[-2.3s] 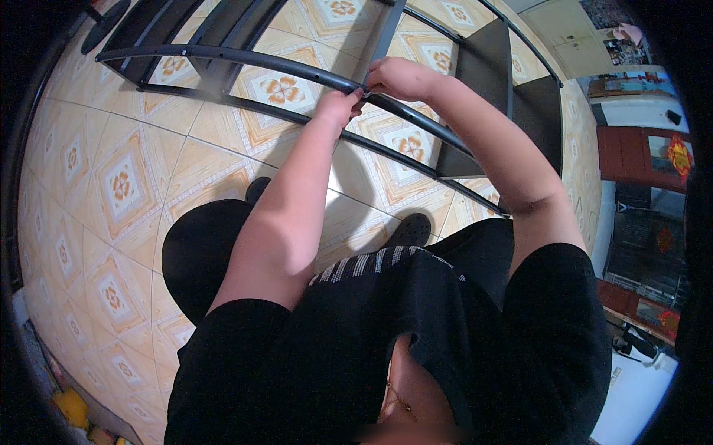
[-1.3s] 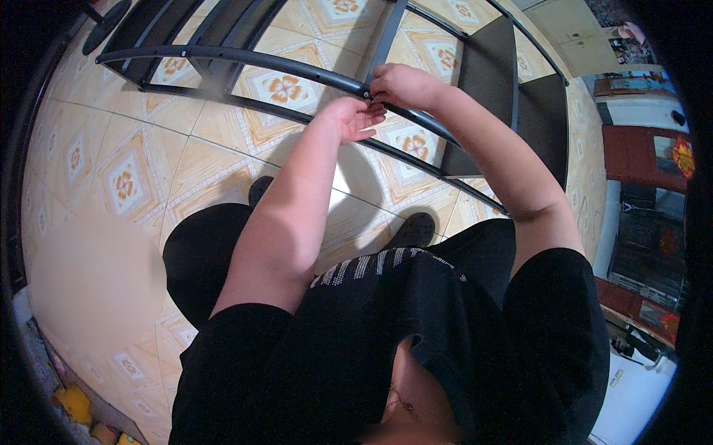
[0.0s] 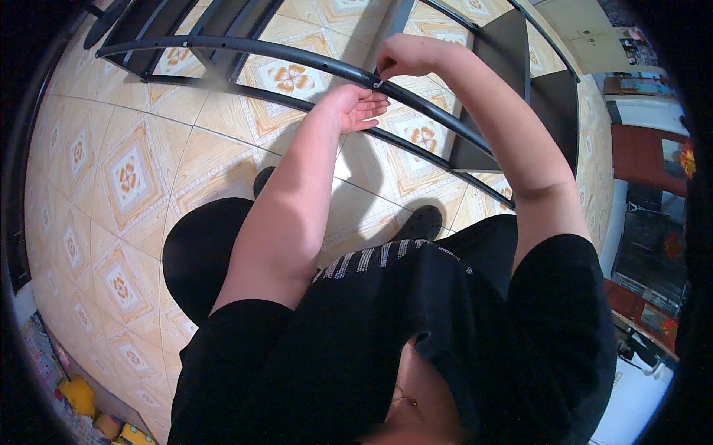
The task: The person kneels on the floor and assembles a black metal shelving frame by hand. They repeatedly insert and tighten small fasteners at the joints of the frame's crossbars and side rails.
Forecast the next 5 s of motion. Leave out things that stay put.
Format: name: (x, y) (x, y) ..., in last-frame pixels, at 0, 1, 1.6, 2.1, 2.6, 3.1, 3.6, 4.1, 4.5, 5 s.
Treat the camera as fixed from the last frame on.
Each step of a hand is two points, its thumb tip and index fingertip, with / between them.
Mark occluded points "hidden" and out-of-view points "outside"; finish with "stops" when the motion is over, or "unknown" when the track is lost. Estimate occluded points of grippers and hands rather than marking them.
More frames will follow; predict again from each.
right hand: (387, 79)/(385, 73) (395, 87)/(392, 83) (392, 81)/(391, 79) (389, 79)/(388, 76) (388, 81)/(388, 78) (395, 83)/(393, 79) (395, 96)/(396, 94) (389, 92)/(388, 87) (387, 92)/(388, 92) (388, 84)/(391, 82)

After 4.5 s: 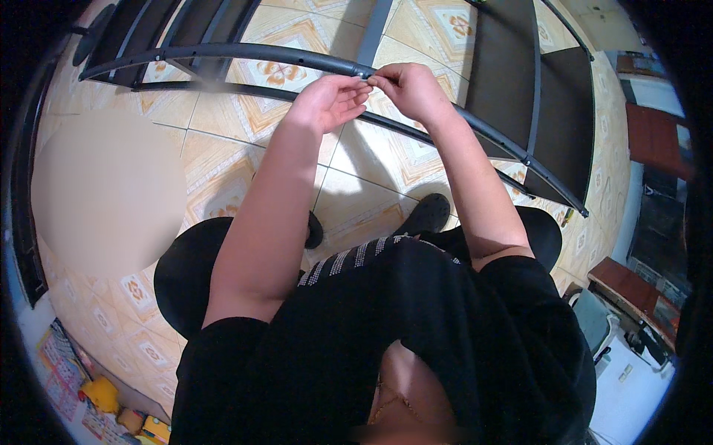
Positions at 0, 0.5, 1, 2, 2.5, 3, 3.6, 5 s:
left hand: (356, 80)/(363, 83) (359, 76)/(365, 79) (360, 74)/(363, 73) (355, 84)/(366, 89) (347, 67)/(345, 76) (375, 77)/(375, 77) (343, 70)/(339, 59) (344, 78)/(351, 88)
right hand: (374, 81)/(377, 80) (374, 72)/(379, 70) (371, 90)/(376, 93) (354, 83)/(374, 89) (376, 62)/(392, 75) (391, 69)/(385, 64) (388, 78)/(394, 79) (348, 84)/(357, 97)

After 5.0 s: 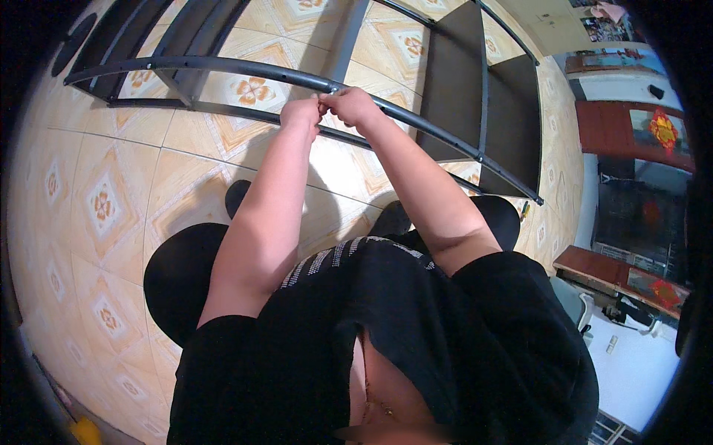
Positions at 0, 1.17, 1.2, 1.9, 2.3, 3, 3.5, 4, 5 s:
left hand: (315, 96)/(321, 104) (335, 85)/(328, 86) (334, 85)/(328, 84) (328, 95)/(328, 76) (311, 97)/(319, 73) (325, 87)/(321, 103) (323, 86)/(322, 99) (338, 83)/(337, 84) (311, 99)/(310, 107)
right hand: (320, 100)/(327, 111) (338, 78)/(329, 67) (338, 81)/(329, 71) (344, 96)/(347, 94) (339, 101)/(345, 108) (332, 85)/(327, 96) (341, 90)/(340, 103) (355, 85)/(349, 77) (327, 96)/(323, 111)

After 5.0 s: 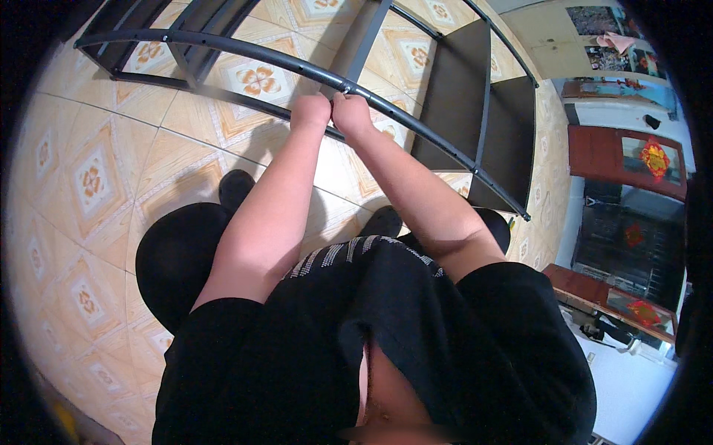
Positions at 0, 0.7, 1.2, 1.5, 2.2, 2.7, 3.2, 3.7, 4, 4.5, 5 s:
small silver hex key: (341, 93) (348, 93) (348, 90) (347, 89) (346, 85) (344, 96) (340, 96) (339, 83) (339, 75) (314, 85) (313, 84)
left hand: (320, 95)/(317, 103) (326, 89)/(335, 99) (348, 79)/(343, 81) (347, 89)/(341, 86) (344, 86)/(352, 91) (333, 82)/(332, 97) (334, 91)/(338, 100) (333, 65)/(318, 74) (334, 65)/(318, 72) (310, 80)/(306, 92) (311, 74)/(301, 86)
right hand: (337, 94)/(331, 108) (359, 90)/(358, 105) (367, 79)/(360, 70) (365, 81)/(363, 78) (364, 88)/(368, 86) (338, 103)/(340, 117) (341, 96)/(348, 114) (359, 89)/(361, 92) (356, 86)/(356, 88) (354, 82)/(352, 83) (353, 84)/(352, 84)

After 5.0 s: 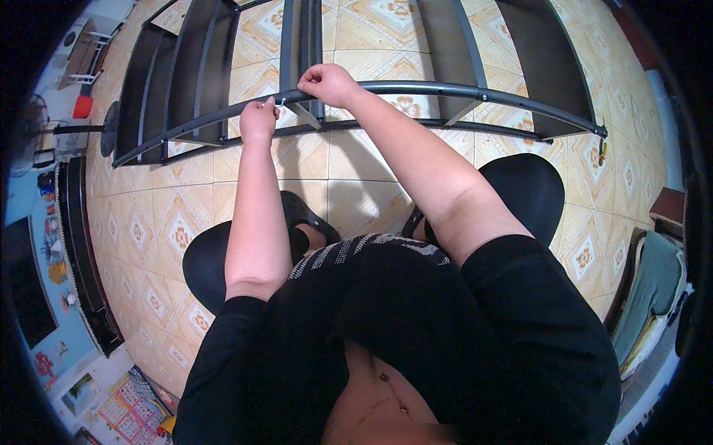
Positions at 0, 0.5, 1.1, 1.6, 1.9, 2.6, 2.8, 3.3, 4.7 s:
small silver hex key: (280, 105) (278, 90) (282, 90) hidden hidden hidden (302, 98) (299, 92) (297, 91)
left hand: (271, 100)/(271, 112) (281, 90)/(272, 99) (282, 91)/(278, 98) (288, 98)/(283, 98) (288, 102)/(285, 95) (250, 112)/(253, 104) (252, 112)/(255, 106) (288, 95)/(295, 101) (294, 100)/(295, 99)
right hand: (300, 88)/(304, 86) (299, 88)/(303, 87) (303, 85)/(300, 80) (285, 95)/(289, 89) (301, 104)/(304, 99) (304, 109)/(311, 107) (299, 99)/(297, 109) (305, 87)/(300, 98) (298, 81)/(301, 76)

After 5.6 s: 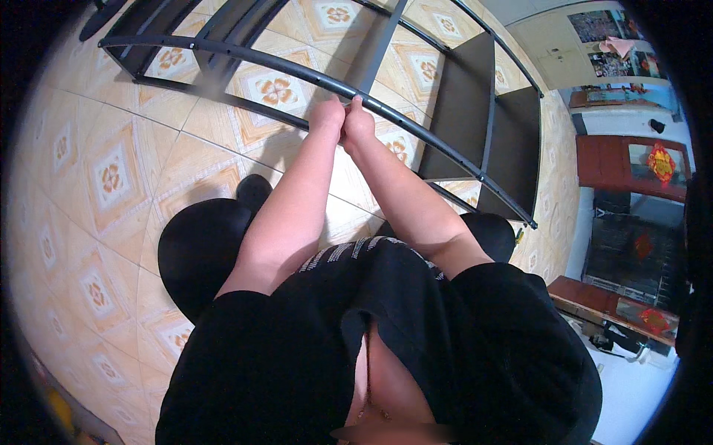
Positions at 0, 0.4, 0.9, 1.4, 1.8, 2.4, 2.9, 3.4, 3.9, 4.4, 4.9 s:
small silver hex key: (349, 103) hidden hidden hidden hidden (353, 102) (356, 100) (360, 97) (363, 95) (359, 98) (354, 101)
left hand: (334, 96)/(340, 109) (348, 97)/(357, 106) (359, 92)/(351, 99) (360, 99)/(355, 98) (354, 104)/(352, 105) (339, 102)/(340, 115) (348, 100)/(355, 102) (359, 93)/(350, 95) (364, 99)/(352, 95) (352, 102)/(347, 104) (342, 104)/(344, 111)
right hand: (357, 97)/(338, 110) (355, 96)/(350, 108) (375, 96)/(370, 94) (368, 91)/(370, 87) (374, 100)/(379, 101) (355, 98)/(341, 115) (350, 99)/(356, 121) (378, 94)/(374, 85) (370, 87)/(368, 83) (379, 109)/(382, 110) (350, 100)/(345, 110)

